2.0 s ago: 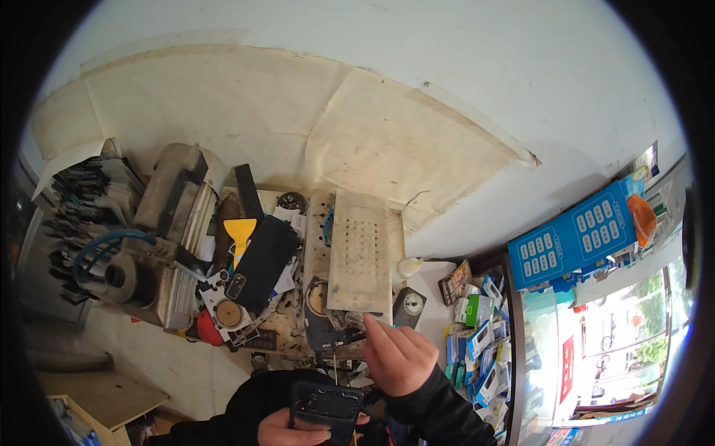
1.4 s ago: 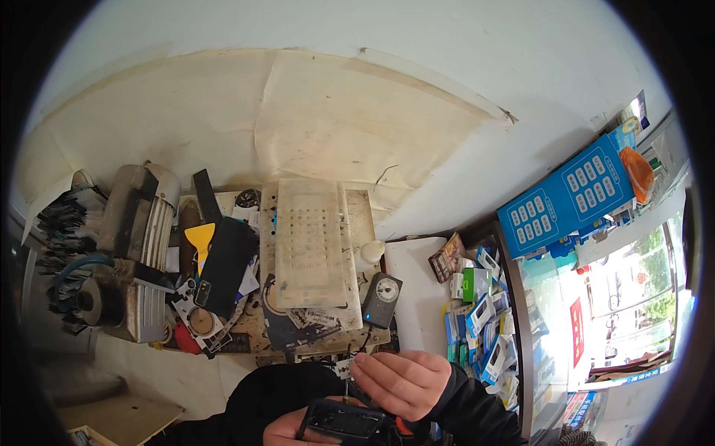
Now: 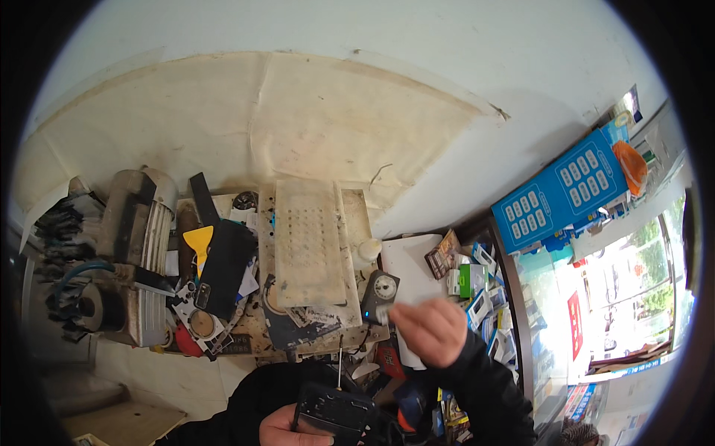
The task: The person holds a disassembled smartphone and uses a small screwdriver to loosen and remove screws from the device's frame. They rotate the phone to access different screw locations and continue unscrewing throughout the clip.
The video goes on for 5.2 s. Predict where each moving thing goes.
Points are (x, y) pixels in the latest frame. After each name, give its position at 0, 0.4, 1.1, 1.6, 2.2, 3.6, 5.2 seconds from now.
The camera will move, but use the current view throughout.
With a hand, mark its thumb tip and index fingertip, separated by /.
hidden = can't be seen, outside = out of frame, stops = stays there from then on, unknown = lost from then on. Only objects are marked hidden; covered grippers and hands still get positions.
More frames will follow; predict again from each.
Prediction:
disassembled black smartphone: (333, 417) (336, 423) (329, 421) (320, 421) (321, 419) (296, 406) (297, 379)
gold-handled electric screwdriver tool: (340, 377) (343, 385) (335, 383) (331, 391) (333, 391) (335, 385) (351, 387)
small metal blade: (383, 313) (368, 313) (344, 334) (319, 314) hidden hidden hidden
left hand: (323, 443)/(354, 411) (318, 445)/(349, 413) (311, 445)/(344, 413) (305, 445)/(343, 416) (307, 443)/(342, 412) (295, 418)/(316, 374) (245, 355)/(324, 352)
right hand: (403, 332)/(387, 310) (389, 345)/(375, 327) (372, 350)/(358, 332) (351, 334)/(335, 311) (339, 351)/(319, 345) (342, 413)/(324, 366) (351, 418)/(314, 394)

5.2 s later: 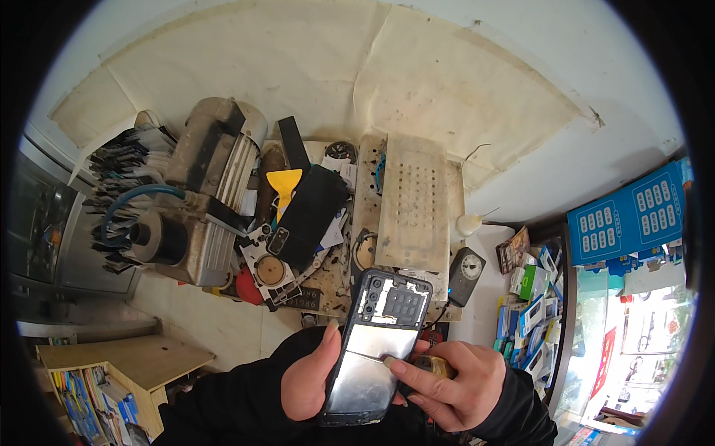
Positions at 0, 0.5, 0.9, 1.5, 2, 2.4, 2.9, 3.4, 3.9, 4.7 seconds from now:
disassembled black smartphone: (375, 348) (375, 340) (375, 339) (375, 337) (374, 331) (374, 331) (375, 340) (374, 343) (373, 343) (366, 334)
gold-handled electric screwdriver tool: (425, 366) (423, 379) (424, 376) (418, 381) (419, 380) (417, 381) (415, 393) (411, 393) (409, 396) (405, 398)
left hand: (327, 313)/(406, 322) (327, 299)/(407, 316) (329, 304)/(410, 318) (331, 295)/(405, 312) (330, 286)/(407, 303) (330, 287)/(405, 304) (332, 295)/(408, 315) (334, 299)/(408, 318) (337, 301)/(411, 321) (325, 293)/(405, 310)
right hand: (411, 398)/(388, 366) (409, 404)/(381, 380) (407, 408)/(383, 376) (405, 410)/(377, 385) (396, 413)/(377, 384) (392, 411)/(376, 387) (393, 414)/(371, 397) (399, 416)/(368, 403) (397, 419)/(366, 403) (391, 423)/(361, 405)

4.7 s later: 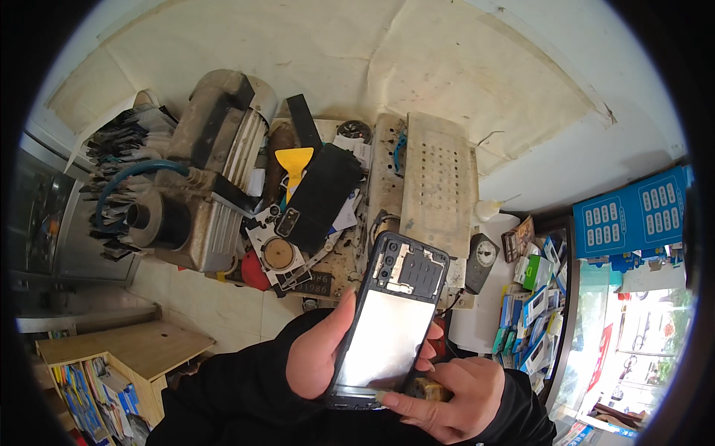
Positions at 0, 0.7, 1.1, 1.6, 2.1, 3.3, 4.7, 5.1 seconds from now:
disassembled black smartphone: (387, 322) (389, 319) (390, 317) (389, 315) (385, 314) (392, 318) (329, 289) (330, 284)
gold-handled electric screwdriver tool: (426, 389) (427, 380) (426, 380) (421, 389) (422, 392) (427, 396) (393, 410) (388, 413)
left hand: (345, 279)/(425, 297) (350, 276)/(424, 294) (351, 271)/(424, 290) (346, 274)/(425, 288) (345, 269)/(429, 291) (350, 274)/(431, 293) (307, 269)/(372, 248) (311, 294)/(396, 280)
right hand: (408, 415)/(382, 398) (413, 408)/(386, 387) (411, 408)/(384, 387) (407, 414)/(377, 396) (409, 418)/(377, 401) (414, 419)/(385, 405) (377, 429)/(365, 396) (371, 428)/(361, 398)

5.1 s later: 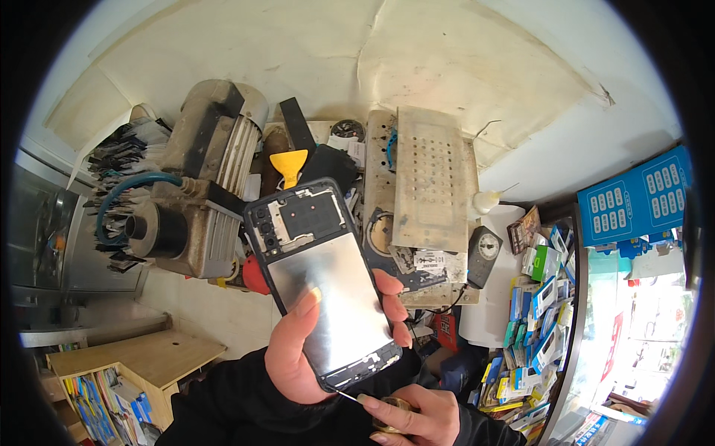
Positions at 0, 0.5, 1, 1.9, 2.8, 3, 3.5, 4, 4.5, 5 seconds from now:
disassembled black smartphone: (322, 285) (331, 298) (323, 302) (327, 300) (338, 293) (341, 290) (350, 294) (345, 293) (397, 338) (416, 348)
gold-handled electric screwdriver tool: (391, 414) (395, 427) (397, 425) (400, 421) (417, 412) (420, 409) (425, 414) (445, 405) (498, 378) (498, 382)
left hand: (301, 296)/(391, 278) (289, 299)/(397, 287) (263, 301)/(381, 284) (252, 295)/(379, 275) (251, 275)/(381, 260) (251, 275)/(384, 261) (252, 274)/(393, 262) (254, 277)/(390, 262) (306, 298)/(435, 333) (342, 335)/(437, 336)
right hand: (374, 429)/(362, 400) (380, 444)/(364, 417) (381, 440)/(368, 414) (383, 437)/(371, 408) (400, 429)/(391, 398) (405, 426)/(396, 394) (407, 432)/(395, 405) (427, 423)/(422, 393) (476, 397)/(489, 359) (476, 400)/(497, 355)

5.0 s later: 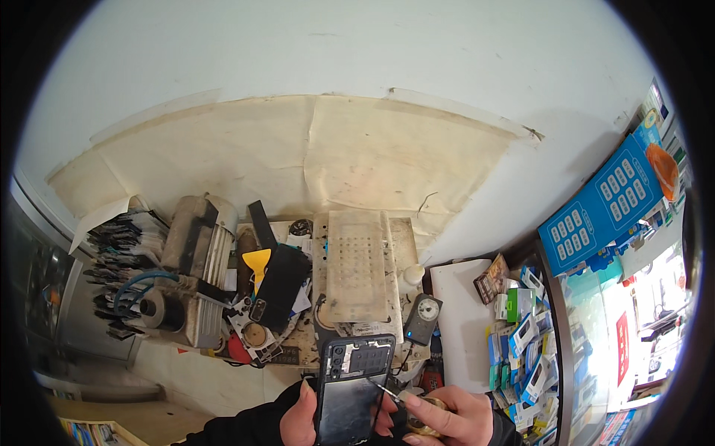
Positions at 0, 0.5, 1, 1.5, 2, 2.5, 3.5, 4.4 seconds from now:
disassembled black smartphone: (353, 392) (343, 391) (372, 396) (393, 393) (395, 396) (396, 397) (401, 400) (390, 370)
gold-handled electric screwdriver tool: (422, 414) (481, 286) (464, 359) (480, 371) (476, 376) (476, 378) (479, 385) (487, 398)
left hand: (288, 379)/(380, 385) (284, 382)/(381, 397) (312, 389)/(406, 407) (334, 376)/(419, 400) (339, 381)/(421, 405) (343, 381)/(421, 407) (351, 382)/(424, 414) (361, 376)/(411, 428)
right hand: (412, 431)/(408, 392) (467, 294)/(478, 251) (454, 387)/(438, 356) (464, 398)/(456, 364) (459, 403)/(453, 370) (457, 404)/(451, 371) (460, 410)/(457, 376) (465, 420)/(472, 386)

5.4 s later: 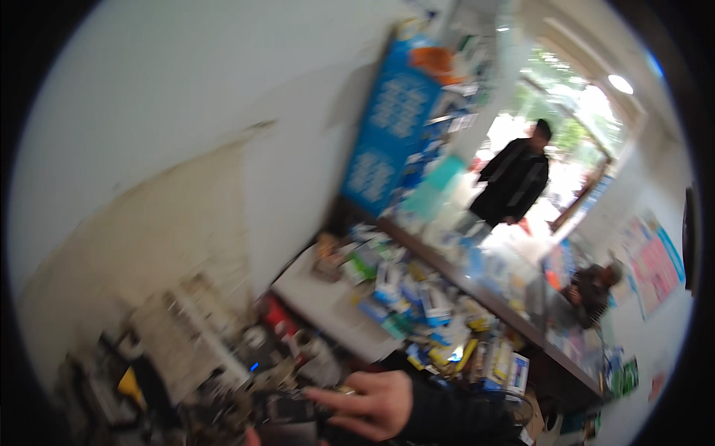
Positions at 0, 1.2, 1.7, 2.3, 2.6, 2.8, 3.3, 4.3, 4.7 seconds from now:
disassembled black smartphone: (285, 419) (281, 430) (280, 432) (278, 433) (278, 434) (278, 435) (274, 437) (266, 419) (265, 435)
gold-handled electric screwdriver tool: (344, 396) (331, 393) (328, 393) (329, 395) (328, 397) (329, 397) (318, 391) (305, 348) (208, 284)
left hand: (234, 416)/(321, 435) (233, 434)/(316, 431) unknown
right hand: (340, 417)/(314, 391) (334, 416)/(300, 393) (330, 415)/(296, 393) (331, 416)/(296, 394) (330, 418)/(296, 397) (331, 418)/(298, 397) (323, 413)/(287, 396) (304, 367)/(268, 342) (206, 295)/(205, 275)

